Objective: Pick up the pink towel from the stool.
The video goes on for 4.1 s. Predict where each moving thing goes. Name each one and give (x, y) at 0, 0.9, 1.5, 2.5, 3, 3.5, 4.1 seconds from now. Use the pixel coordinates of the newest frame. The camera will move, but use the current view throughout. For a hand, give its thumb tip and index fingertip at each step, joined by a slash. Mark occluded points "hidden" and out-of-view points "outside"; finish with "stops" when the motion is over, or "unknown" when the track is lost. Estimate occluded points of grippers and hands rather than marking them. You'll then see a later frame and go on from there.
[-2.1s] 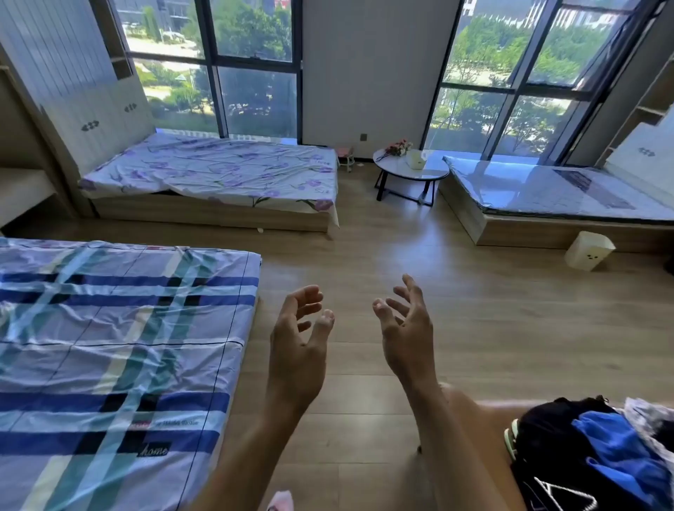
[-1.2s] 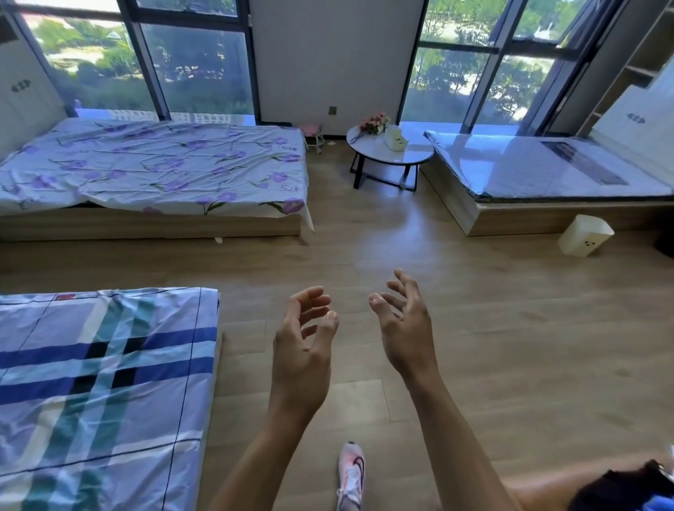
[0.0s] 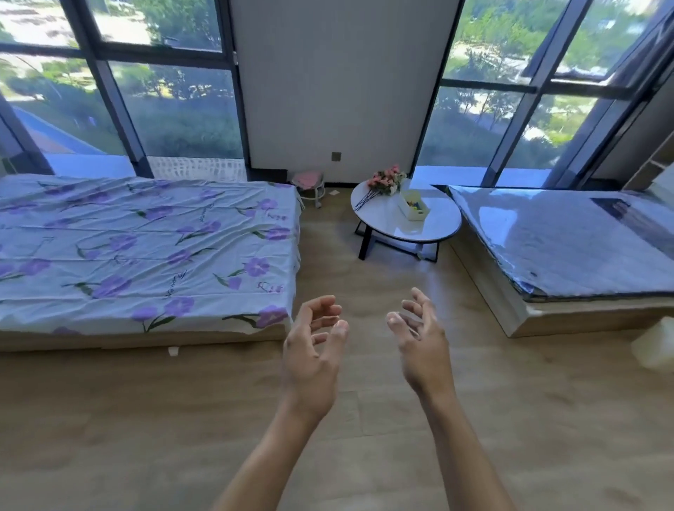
pink towel: (306, 180) (306, 180) (306, 180) (306, 180) (306, 180) (306, 180) (311, 167)
left hand: (344, 321)/(340, 302) (356, 147)/(353, 143) (332, 105)/(331, 100) (316, 108)/(314, 112) (313, 148)/(309, 153) (310, 180)/(309, 182) (310, 166)/(310, 167)
right hand: (391, 313)/(413, 286) (367, 156)/(375, 147) (347, 116)/(351, 114) (326, 112)/(329, 114) (320, 139)/(322, 139) (316, 159)/(317, 158) (321, 154)/(321, 153)

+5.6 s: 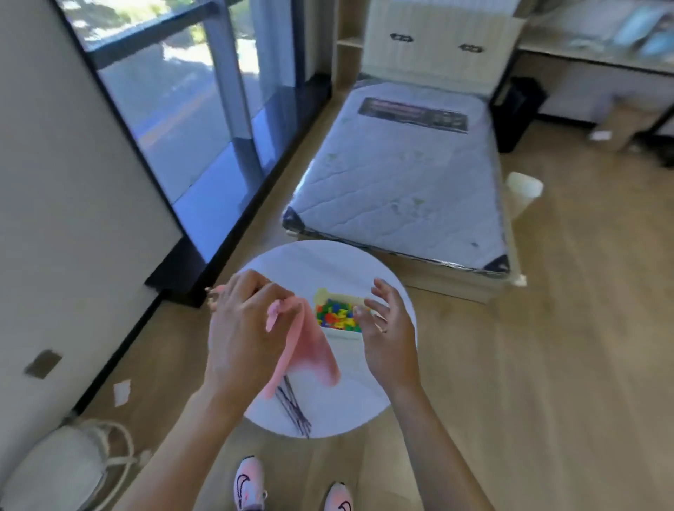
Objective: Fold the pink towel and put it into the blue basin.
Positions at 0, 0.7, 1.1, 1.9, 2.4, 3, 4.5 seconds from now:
pink towel: (300, 342) (597, 340) outside outside outside outside outside
left hand: (287, 306)/(288, 305) (611, 294)/(619, 291) outside outside outside outside outside
right hand: (357, 306)/(372, 278) outside outside outside outside outside outside

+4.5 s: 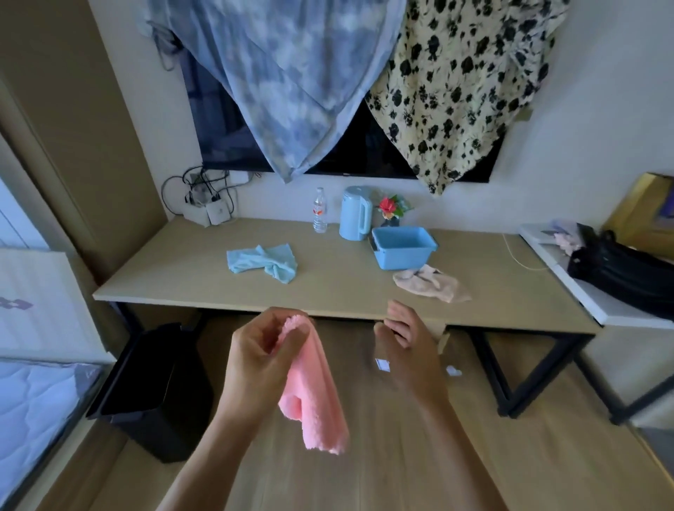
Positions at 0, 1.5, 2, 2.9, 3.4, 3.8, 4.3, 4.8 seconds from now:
pink towel: (312, 388) (340, 199) (337, 202) (338, 212) (339, 223) (339, 208) (334, 258) (336, 274)
left hand: (300, 329)/(309, 325) (343, 181)/(337, 187) (345, 179)/(344, 187) (319, 201)/(328, 200) (309, 208)/(316, 208) (304, 198)/(312, 197) (307, 269)/(311, 268) (311, 265)/(315, 262)
right hand: (376, 322)/(387, 300) (340, 192)/(344, 184) (337, 191)/(343, 191) (357, 191)/(352, 195) (368, 210)/(365, 211) (377, 198)/(370, 197) (368, 272)/(361, 271) (367, 269)/(364, 267)

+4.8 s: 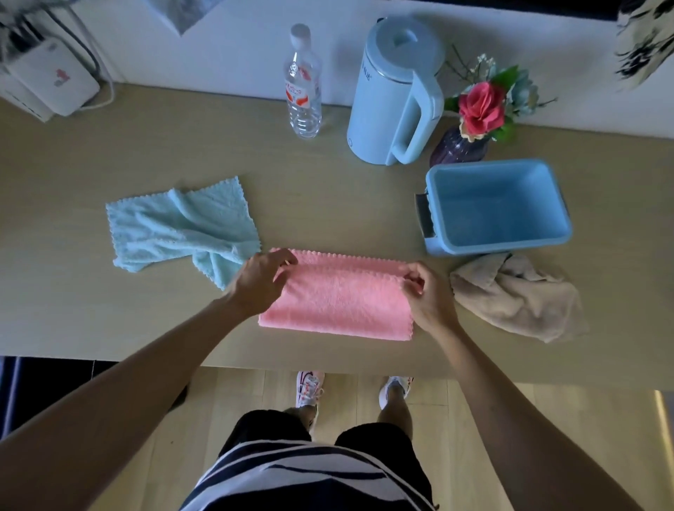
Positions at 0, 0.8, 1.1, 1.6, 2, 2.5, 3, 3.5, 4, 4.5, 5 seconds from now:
pink towel: (339, 297) (339, 287) (341, 288) (350, 282) (346, 278) (356, 303) (356, 296) (359, 293) (365, 300) (375, 258) (534, 196)
left hand: (286, 270)/(294, 262) (326, 306)/(329, 285) (340, 312)/(323, 273) (328, 284)/(340, 236) (323, 378)/(343, 312) (337, 311)/(324, 318) (330, 306)/(320, 279) (355, 316)/(350, 276) (364, 295)/(361, 256) (372, 257)/(367, 234) (536, 192)/(497, 153)
right hand: (404, 283)/(399, 275) (358, 299)/(364, 266) (361, 316)/(376, 279) (351, 343)/(363, 305) (368, 339)/(362, 320) (356, 328)/(359, 305) (382, 282)/(388, 289) (355, 317)/(373, 286) (379, 320)/(403, 290) (431, 279)/(466, 241) (581, 189)/(614, 157)

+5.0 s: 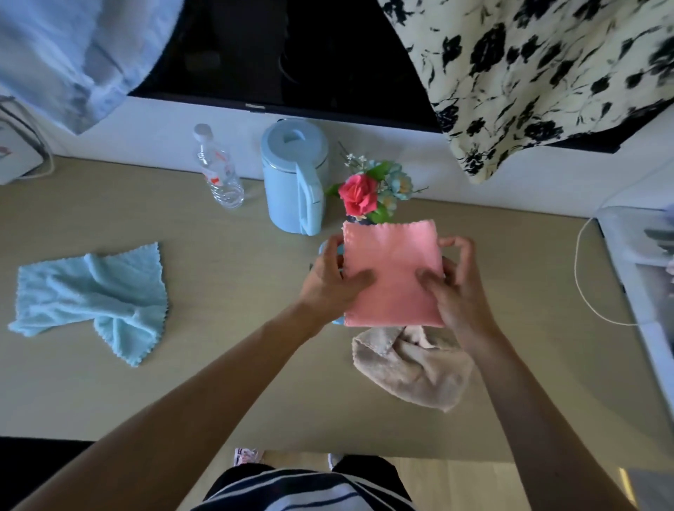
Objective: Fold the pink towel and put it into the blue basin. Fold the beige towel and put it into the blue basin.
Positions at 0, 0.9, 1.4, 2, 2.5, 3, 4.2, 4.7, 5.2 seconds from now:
pink towel: (393, 274) (386, 284) (384, 289) (388, 284) stops
beige towel: (413, 366) (413, 366) (413, 366) (413, 366) (411, 362) (377, 383) (159, 347) (196, 311) (213, 329)
left hand: (375, 275)/(353, 237) (383, 307)/(376, 278) (382, 302)/(375, 279) (413, 290)/(405, 271) (389, 370)/(388, 358) (328, 387)/(332, 372) (133, 308)/(91, 296) (121, 255)/(132, 254) (150, 359)/(153, 355)
right hand: (418, 271)/(438, 246) (411, 284)/(401, 251) (405, 285)/(394, 272) (436, 271)/(441, 261) (413, 374)/(428, 350) (389, 369)/(397, 373) (174, 300)/(227, 287) (268, 275)/(254, 271) (271, 379)/(265, 373)

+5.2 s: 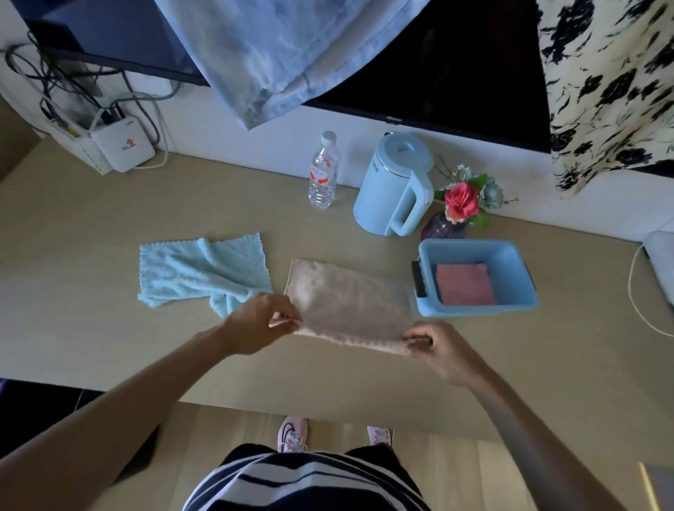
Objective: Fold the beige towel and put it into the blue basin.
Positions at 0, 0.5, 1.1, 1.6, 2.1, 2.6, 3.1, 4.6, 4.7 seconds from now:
beige towel: (349, 306) (334, 357) (334, 352) (333, 345) (343, 335) (340, 327) (341, 346) stops
left hand: (297, 327)/(299, 324) (296, 347)/(294, 346) (301, 311)/(302, 305) (327, 369)/(323, 332) (329, 347)/(343, 305) (310, 396)/(328, 349) (325, 368)/(316, 373) (330, 354)/(321, 316) (330, 343)/(325, 307)
right hand: (401, 353)/(397, 347) (392, 379)/(399, 384) (394, 340)/(397, 340) (339, 373)/(346, 338) (347, 389)/(365, 354) (352, 398)/(343, 374) (350, 382)/(352, 373) (334, 354)/(354, 325) (340, 349)/(362, 322)

